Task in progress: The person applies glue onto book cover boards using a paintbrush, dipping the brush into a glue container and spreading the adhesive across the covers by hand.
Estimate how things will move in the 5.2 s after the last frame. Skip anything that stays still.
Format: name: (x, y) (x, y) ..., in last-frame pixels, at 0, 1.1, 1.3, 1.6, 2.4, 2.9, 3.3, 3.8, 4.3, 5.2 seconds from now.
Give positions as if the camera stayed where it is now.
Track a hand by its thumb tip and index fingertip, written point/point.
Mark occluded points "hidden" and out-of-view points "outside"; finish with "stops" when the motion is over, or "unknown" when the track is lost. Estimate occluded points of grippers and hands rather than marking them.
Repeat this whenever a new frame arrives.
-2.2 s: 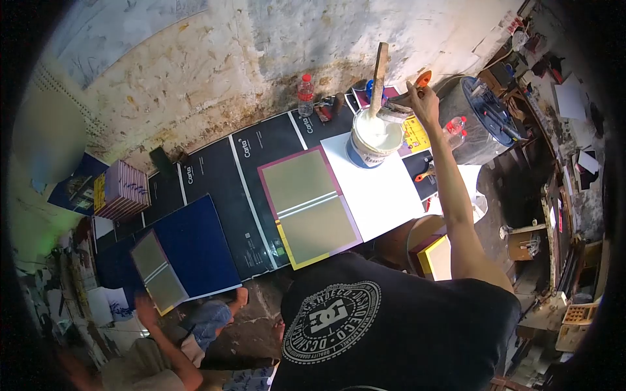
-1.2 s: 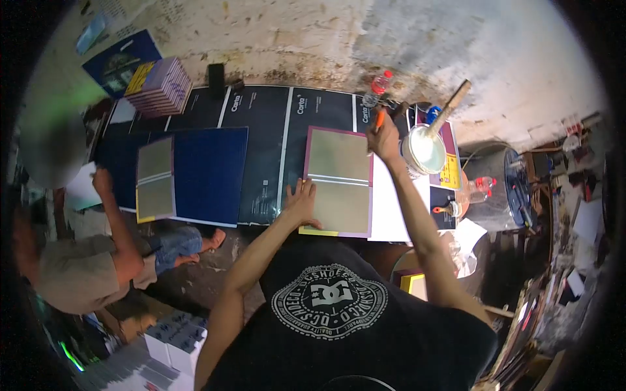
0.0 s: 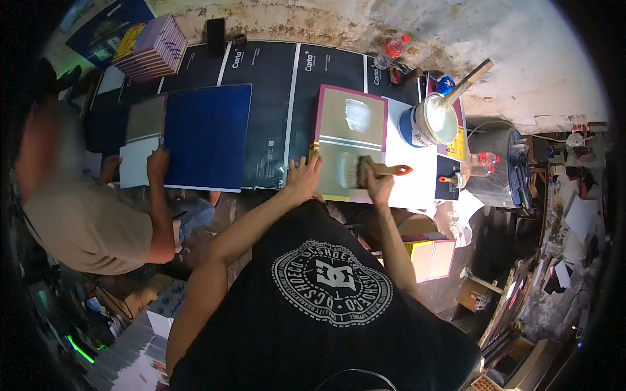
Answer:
wide paintbrush with orange handle: (378, 171) (397, 187) (423, 174) (357, 119) (404, 163) (402, 189) (407, 179) (375, 106) (361, 129) (365, 108)
right hand: (369, 166)/(374, 165) (386, 182)/(387, 187) (416, 165)/(420, 168) (348, 115)/(352, 119) (401, 156)/(399, 165) (400, 182)/(400, 192) (399, 175)/(400, 182) (367, 105)/(370, 108) (364, 138)/(363, 130) (357, 112)/(354, 108)

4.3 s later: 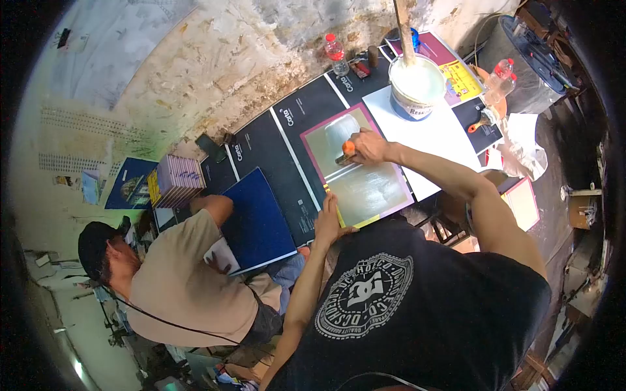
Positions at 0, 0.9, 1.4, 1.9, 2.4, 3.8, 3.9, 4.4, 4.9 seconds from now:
wide paintbrush with orange handle: (347, 152) (330, 138) (330, 130) (384, 119) (413, 144) (410, 201) (432, 197) (453, 153) (347, 103)
left hand: (355, 231)/(334, 194) (356, 232)/(333, 196) (356, 231)/(334, 196) (355, 232)/(332, 196) (355, 233)/(331, 197) (350, 238)/(329, 199) (351, 239)/(330, 200) (359, 211)/(336, 187) (402, 195)/(383, 188)
right hand: (354, 158)/(350, 152) (323, 148)/(323, 144) (328, 133)/(334, 127) (373, 122)/(378, 122) (402, 138)/(407, 149) (401, 197)/(410, 207) (424, 190)/(435, 204) (441, 147)/(447, 149) (348, 112)/(349, 102)

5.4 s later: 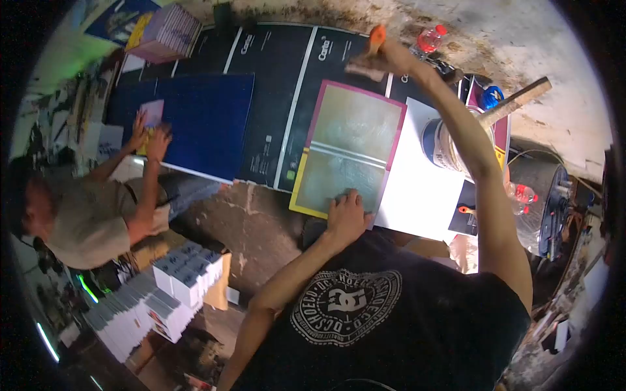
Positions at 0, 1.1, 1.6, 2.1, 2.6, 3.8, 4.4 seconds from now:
wide paintbrush with orange handle: (371, 57) (347, 91) (353, 79) (292, 118) (307, 79) (426, 96) (293, 62)
left hand: (370, 218)/(356, 199) (368, 215)/(355, 200) (366, 216)/(354, 202) (368, 216)/(356, 204) (361, 216)/(357, 209) (370, 212)/(355, 199) (355, 202)/(346, 192)
right hand: (363, 64)/(358, 58) (348, 101)/(348, 90) (358, 86)/(353, 79) (300, 118)/(288, 121) (312, 79)/(303, 76) (415, 104)/(417, 101) (296, 70)/(292, 58)

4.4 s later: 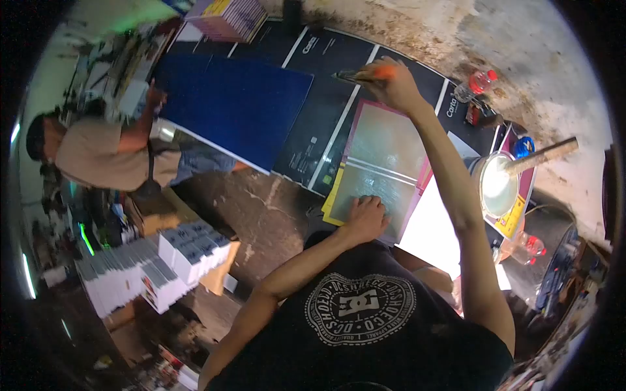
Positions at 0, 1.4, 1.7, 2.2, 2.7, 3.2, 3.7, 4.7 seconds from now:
wide paintbrush with orange handle: (364, 75) (327, 188) (350, 180) (357, 207) (322, 237) (364, 212) (385, 215) (416, 318)
left hand: (386, 217)/(380, 206) (418, 134)/(411, 123) unknown
right hand: (365, 84)/(363, 71) (327, 195)/(328, 185) (350, 186)/(353, 176) (358, 208)/(361, 200) (320, 242)/(323, 227) (361, 217)/(365, 202) (384, 216)/(387, 202) (415, 314)/(425, 309)

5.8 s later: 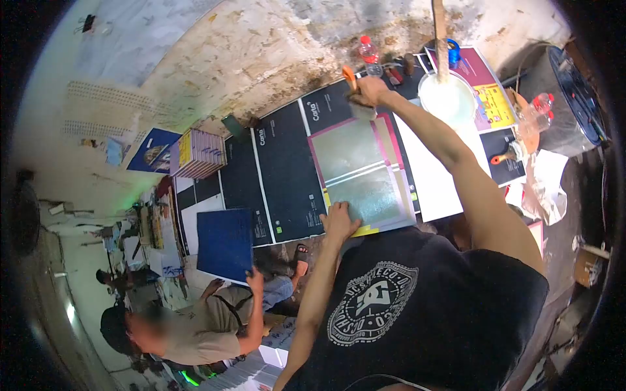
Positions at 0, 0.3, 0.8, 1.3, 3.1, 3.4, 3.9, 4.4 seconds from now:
wide paintbrush with orange handle: (357, 96) (337, 124) (371, 98) (385, 134) (328, 125) (334, 142) (493, 203) (497, 183)
book cover board with pink and yellow edges: (357, 174) (355, 174) (355, 175) (357, 173) (365, 170) (364, 171) (330, 182) (287, 204)
left hand: (359, 222)/(346, 205) (361, 221)/(347, 204) (361, 220)/(348, 203) (349, 218)/(334, 197) (323, 179)/(326, 183) (323, 179)/(327, 182) (288, 191)/(292, 191) (244, 208)/(244, 209)
right hand: (350, 99)/(358, 94) (331, 125)/(336, 120) (363, 105)/(371, 104) (370, 135)/(377, 135) (321, 129)/(330, 123) (328, 142)/(337, 141) (487, 196)/(492, 198) (504, 185)/(500, 178)

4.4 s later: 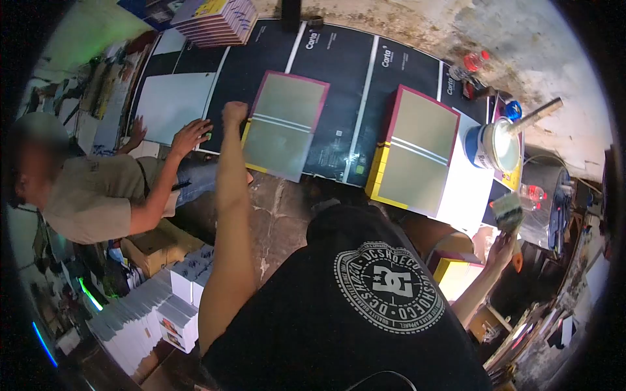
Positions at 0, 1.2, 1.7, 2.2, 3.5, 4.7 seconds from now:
wide paintbrush with orange handle: (511, 227) (532, 141) (530, 150) (531, 118) (410, 185) (436, 185)
book cover board with pink and yellow edges: (282, 123) (188, 98) stops
left hand: (244, 104)/(240, 105) (358, 173)/(355, 158) (342, 178)/(337, 163) (390, 193)/(387, 156) (378, 204)/(383, 157) (382, 204)/(386, 157)
right hand: (516, 232)/(513, 225) (532, 133)/(533, 139) (535, 142)/(532, 149) (524, 121)/(530, 116) (410, 183)/(416, 182) (436, 179)/(439, 183)

